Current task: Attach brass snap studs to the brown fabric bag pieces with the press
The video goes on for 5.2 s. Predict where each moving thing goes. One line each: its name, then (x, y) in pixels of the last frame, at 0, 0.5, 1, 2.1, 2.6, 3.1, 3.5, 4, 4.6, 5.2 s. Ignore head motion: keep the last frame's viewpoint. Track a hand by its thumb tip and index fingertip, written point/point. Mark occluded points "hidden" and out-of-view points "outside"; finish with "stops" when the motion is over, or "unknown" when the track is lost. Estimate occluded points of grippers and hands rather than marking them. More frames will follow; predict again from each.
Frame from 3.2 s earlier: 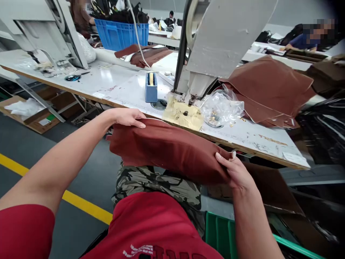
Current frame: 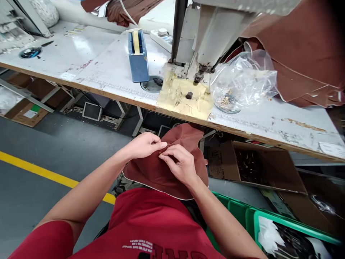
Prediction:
brown fabric bag piece: (162, 171) (160, 173) (170, 153) (164, 177) (163, 179) (162, 179) (161, 179) (162, 179) (161, 177) (161, 176)
brass snap stud: (161, 153) hidden hidden (168, 151) (165, 153) (163, 154) (162, 153) (162, 154) (161, 153) (161, 149)
left hand: (169, 145)/(155, 152) (165, 159)/(160, 158) (156, 169)/(163, 168) (168, 155)/(174, 141) (168, 160)/(171, 145) (163, 158)/(168, 143) (163, 157)/(166, 142) (163, 156)/(166, 143) (158, 156)/(162, 142) (156, 153)/(158, 144)
right hand: (163, 156)/(161, 156) (162, 156)/(164, 144) (169, 170)/(167, 168) (172, 154)/(167, 144) (168, 151)/(163, 144) (166, 156)/(160, 145) (165, 155)/(160, 144) (164, 155)/(160, 142) (166, 155)/(160, 141) (167, 151)/(161, 137)

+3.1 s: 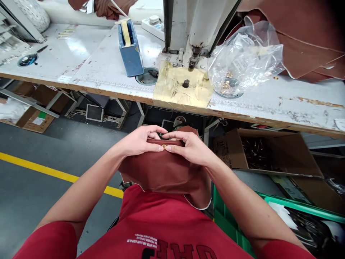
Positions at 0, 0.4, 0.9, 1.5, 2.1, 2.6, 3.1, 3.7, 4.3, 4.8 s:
brown fabric bag piece: (164, 170) (164, 171) (165, 171) (165, 169) (163, 168) (131, 142) (157, 144) (182, 106) (185, 105) (179, 106)
brass snap stud: (164, 147) (163, 146) (163, 146) (162, 145) (162, 141) (128, 116) hidden hidden hidden hidden
left hand: (164, 150)/(168, 135) (164, 149)/(167, 135) (164, 148)/(166, 135) (159, 148)/(163, 135) (156, 146)/(158, 137) (130, 123)/(130, 123) (150, 122)/(153, 109) (186, 80)/(181, 87) stops
right hand: (167, 148)/(161, 138) (166, 147)/(161, 137) (165, 147)/(160, 135) (168, 148)/(161, 135) (168, 143)/(161, 130) (129, 142)/(136, 115) (165, 125)/(161, 114) (195, 81)/(192, 91) stops

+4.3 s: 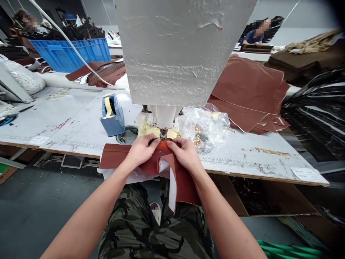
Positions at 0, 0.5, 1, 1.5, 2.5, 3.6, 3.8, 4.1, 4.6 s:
brown fabric bag piece: (164, 162) (158, 162) (159, 197) (158, 218) (163, 232) outside outside (166, 258) (161, 230)
left hand: (160, 140)/(159, 145) (159, 139)/(161, 142) (158, 175)/(158, 177) (150, 191)/(154, 197) (163, 210)/(166, 211) (161, 208)/(170, 207) (163, 209)/(164, 212) (153, 206)/(159, 206) (141, 204)/(147, 200)
right hand: (168, 142)/(170, 148) (168, 141)/(169, 146) (164, 167)/(158, 170) (160, 195)/(150, 189) (164, 203)/(159, 200) (182, 190)/(173, 191) (199, 156)/(193, 154) (194, 146)/(189, 141) (206, 128)/(201, 128)

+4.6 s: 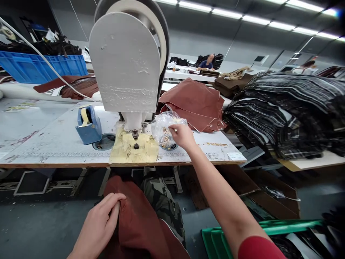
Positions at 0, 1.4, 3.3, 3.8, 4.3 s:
brown fabric bag piece: (137, 223) (134, 224) (119, 227) (122, 226) (69, 207)
left hand: (119, 203)/(125, 200) (122, 207)/(122, 199) (100, 203)/(98, 200) (100, 204)/(100, 200) (60, 209)/(68, 195)
right hand: (172, 131)/(170, 131) (136, 140)/(139, 136) (136, 141)/(139, 137) unknown

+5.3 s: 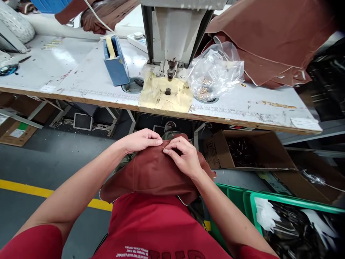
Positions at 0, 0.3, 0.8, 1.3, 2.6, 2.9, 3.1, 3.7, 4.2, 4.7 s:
brown fabric bag piece: (154, 173) (154, 173) (164, 171) (164, 164) (160, 175) (160, 177) stops
left hand: (166, 143)/(161, 149) (166, 150)/(165, 150) (160, 156)/(164, 157) (159, 162)/(163, 163) (164, 156)/(166, 143) (163, 155)/(165, 143) (162, 154)/(165, 144) (161, 156)/(163, 144) (160, 156)/(162, 145) (158, 155)/(161, 144)
right hand: (167, 150)/(166, 150) (166, 148)/(166, 144) (169, 159)/(166, 156) (169, 163)/(167, 162) (165, 155)/(163, 147) (164, 156)/(162, 147) (164, 157)/(161, 148) (162, 155)/(161, 147) stops

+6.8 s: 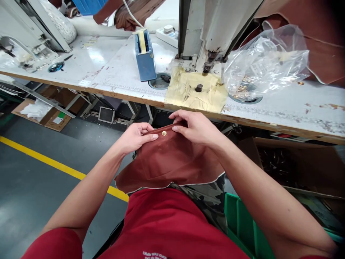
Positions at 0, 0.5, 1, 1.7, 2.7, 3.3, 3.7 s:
brown fabric bag piece: (170, 160) (169, 159) (185, 163) (192, 164) (199, 123) (200, 116) (199, 115)
brass snap stud: (164, 133) (172, 124) (189, 141) hidden hidden hidden hidden
left hand: (161, 136)/(156, 136) (170, 128)/(170, 131) (176, 143)/(177, 143) (190, 130)/(190, 132) (194, 92)/(190, 95) (196, 87)/(191, 91) (195, 88)/(191, 93)
right hand: (176, 126)/(169, 118) (168, 144)/(183, 124) (188, 166)/(214, 136) (206, 160)/(230, 122) (210, 92)/(207, 96) (208, 86)/(205, 94) (206, 88)/(204, 97)

